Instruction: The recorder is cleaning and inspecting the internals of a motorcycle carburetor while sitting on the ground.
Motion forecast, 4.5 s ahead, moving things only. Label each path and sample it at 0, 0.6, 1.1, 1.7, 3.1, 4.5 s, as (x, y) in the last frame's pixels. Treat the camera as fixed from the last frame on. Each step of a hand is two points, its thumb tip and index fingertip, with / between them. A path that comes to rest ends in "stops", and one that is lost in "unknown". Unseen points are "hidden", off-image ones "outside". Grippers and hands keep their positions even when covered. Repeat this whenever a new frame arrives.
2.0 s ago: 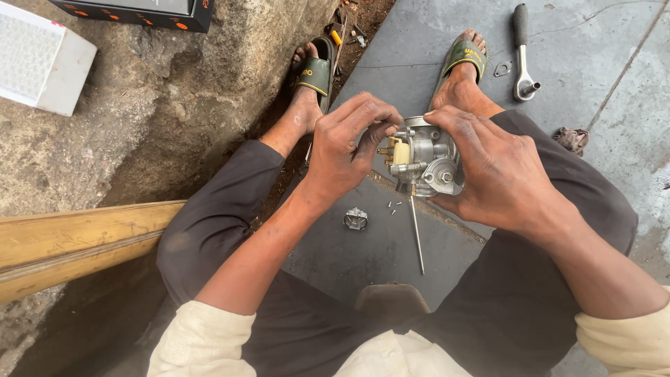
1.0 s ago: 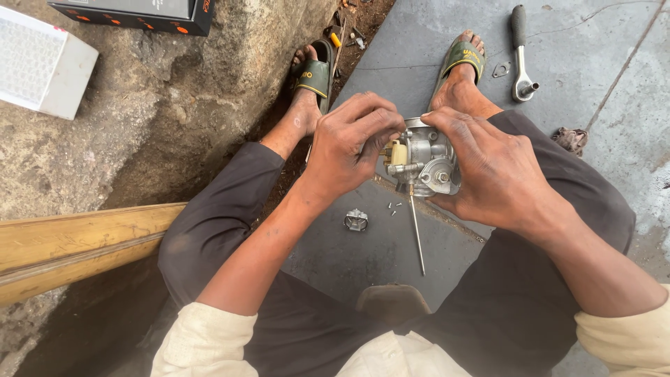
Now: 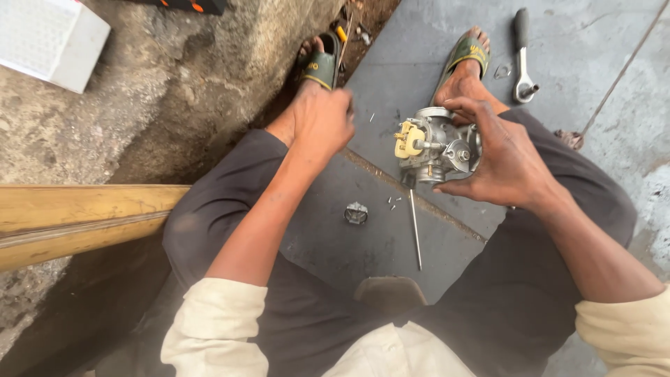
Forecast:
silver carburetor body: (438, 147) (440, 144) (420, 150) (399, 141) (402, 151) (400, 151)
yellow plastic carburetor float: (409, 140) (419, 130) (402, 131) (389, 126) (390, 141) (388, 141)
left hand: (349, 114)/(347, 109) (384, 151)/(414, 80) (396, 188)/(419, 92) (396, 177)/(388, 105) (399, 209)/(405, 120) (394, 200)/(391, 126)
right hand: (442, 189)/(452, 102) (447, 197)/(465, 84) (450, 207)/(424, 98) (437, 181)/(418, 102) (446, 179)/(418, 107) (439, 177)/(417, 108)

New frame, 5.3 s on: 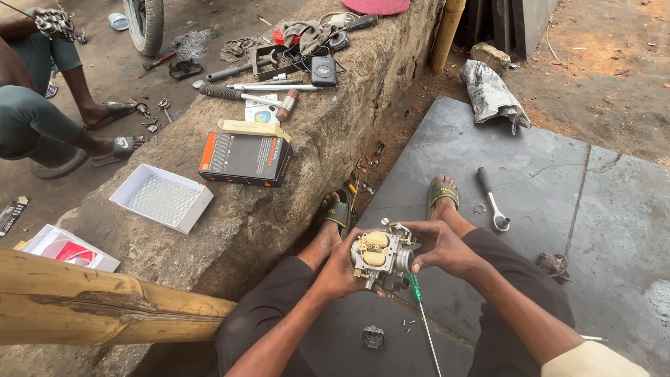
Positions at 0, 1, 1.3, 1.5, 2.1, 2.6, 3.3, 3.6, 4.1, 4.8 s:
silver carburetor body: (383, 256) (383, 257) (383, 257) (383, 258) (383, 259) (384, 258) (386, 260) (384, 259) (359, 236) (351, 228)
yellow plastic carburetor float: (374, 249) (374, 251) (374, 251) (374, 251) (374, 252) (375, 252) (376, 253) (375, 252) (352, 233) (345, 227)
left hand: (385, 294)/(379, 235) (386, 298)/(381, 237) (386, 298)/(381, 237) (386, 297)/(381, 237) (385, 299)/(382, 239) (386, 298)/(382, 240) (385, 291)/(382, 240) (385, 288)/(379, 241) (362, 258)/(353, 225) (356, 246)/(340, 218)
right hand: (413, 271)/(392, 227) (413, 272)/(391, 227) (414, 272)/(392, 228) (413, 272)/(391, 228) (412, 274)/(391, 229) (415, 275)/(392, 229) (413, 277)/(392, 232) (413, 275)/(392, 231) (424, 218)/(423, 206) (379, 260)/(376, 258)

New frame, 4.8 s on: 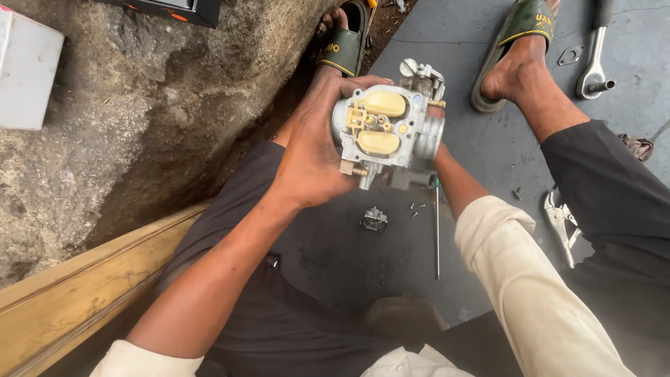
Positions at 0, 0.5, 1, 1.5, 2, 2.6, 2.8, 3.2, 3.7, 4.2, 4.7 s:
silver carburetor body: (389, 128) (400, 132) (401, 136) (400, 137) (400, 138) (401, 139) (399, 138) (398, 139) (402, 128) (421, 140) (426, 137)
yellow plastic carburetor float: (378, 123) (388, 126) (390, 130) (390, 131) (389, 133) (390, 133) (389, 132) (388, 130) (383, 119) (410, 129) (421, 126)
left hand: (393, 165)/(370, 102) (402, 170)/(383, 106) (404, 176)/(387, 107) (401, 175)/(388, 107) (404, 176)/(388, 111) (403, 177)/(390, 108) (403, 175)/(389, 108) (401, 171)/(389, 97) (409, 180)/(376, 105) (426, 177)/(407, 114) (428, 166)/(413, 130)
right hand: (399, 113)/(396, 108) (407, 102)/(392, 101) (414, 96)/(391, 99) (411, 100)/(391, 103) (405, 101)/(388, 104) (389, 103)/(373, 107) (386, 101)/(370, 104) (401, 127)/(415, 112) (400, 164)/(392, 155) (398, 183)/(394, 172) (389, 195)/(386, 193)

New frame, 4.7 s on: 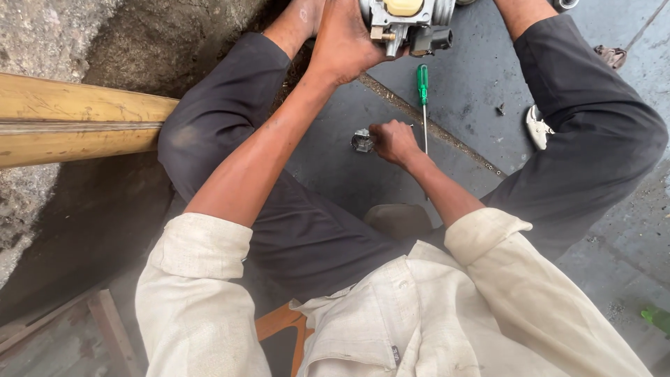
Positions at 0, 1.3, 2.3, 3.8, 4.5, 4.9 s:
yellow plastic carburetor float: (403, 6) outside outside (418, 73) (394, 131) (382, 134)
left hand: (411, 49)/(396, 12) (423, 64)/outside (421, 54)/outside (419, 60)/outside (416, 50)/outside (417, 51)/outside
right hand: (377, 140)/(374, 137) (496, 8)/(505, 4) (420, 36)/outside (441, 103)/(454, 38) (404, 147)/(414, 109) (391, 151)/(398, 120)

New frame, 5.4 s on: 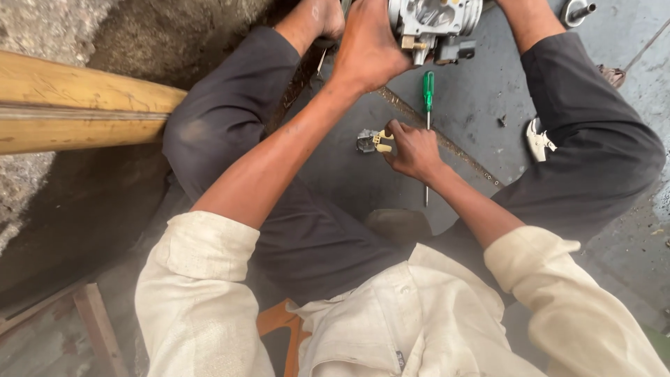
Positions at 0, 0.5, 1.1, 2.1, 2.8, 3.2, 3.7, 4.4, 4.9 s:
silver carburetor body: (434, 20) (450, 25) (449, 23) (437, 16) (435, 13) (440, 22) (434, 27) outside outside
yellow plastic carburetor float: (383, 141) (370, 146) (371, 144) (377, 127) (385, 137) stops
left hand: (426, 48)/(405, 3) (440, 46)/(418, 25) (443, 47)/(418, 17) (441, 54)/outside (438, 58)/outside (433, 58)/outside (439, 57)/outside (411, 20)/outside outside
right hand: (384, 153)/(391, 132) (375, 160)/(380, 143) (377, 156)/(381, 141) (373, 140)/(386, 123) (399, 100)/(412, 95) outside outside outside outside

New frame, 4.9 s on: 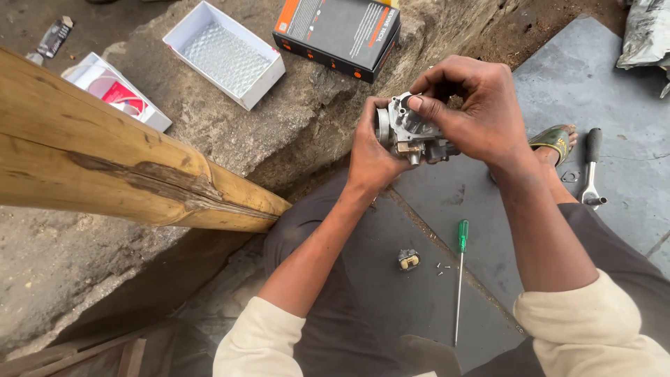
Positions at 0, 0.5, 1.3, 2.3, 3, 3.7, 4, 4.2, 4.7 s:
silver carburetor body: (412, 128) (384, 98) (385, 95) (388, 98) (395, 105) (400, 100) (403, 102) (402, 101) (396, 96)
left hand: (430, 157)/(396, 108) (404, 129)/(368, 93) (405, 125)/(367, 90) (407, 127)/(370, 89) (412, 135)/(380, 96) (417, 131)/(381, 93) (417, 134)/(387, 94) (419, 134)/(386, 93) (416, 127)/(380, 89)
right hand: (413, 102)/(420, 88) (386, 11)/outside outside outside outside (459, 10)/outside (462, 9)/outside (468, 3)/outside (456, 11)/outside

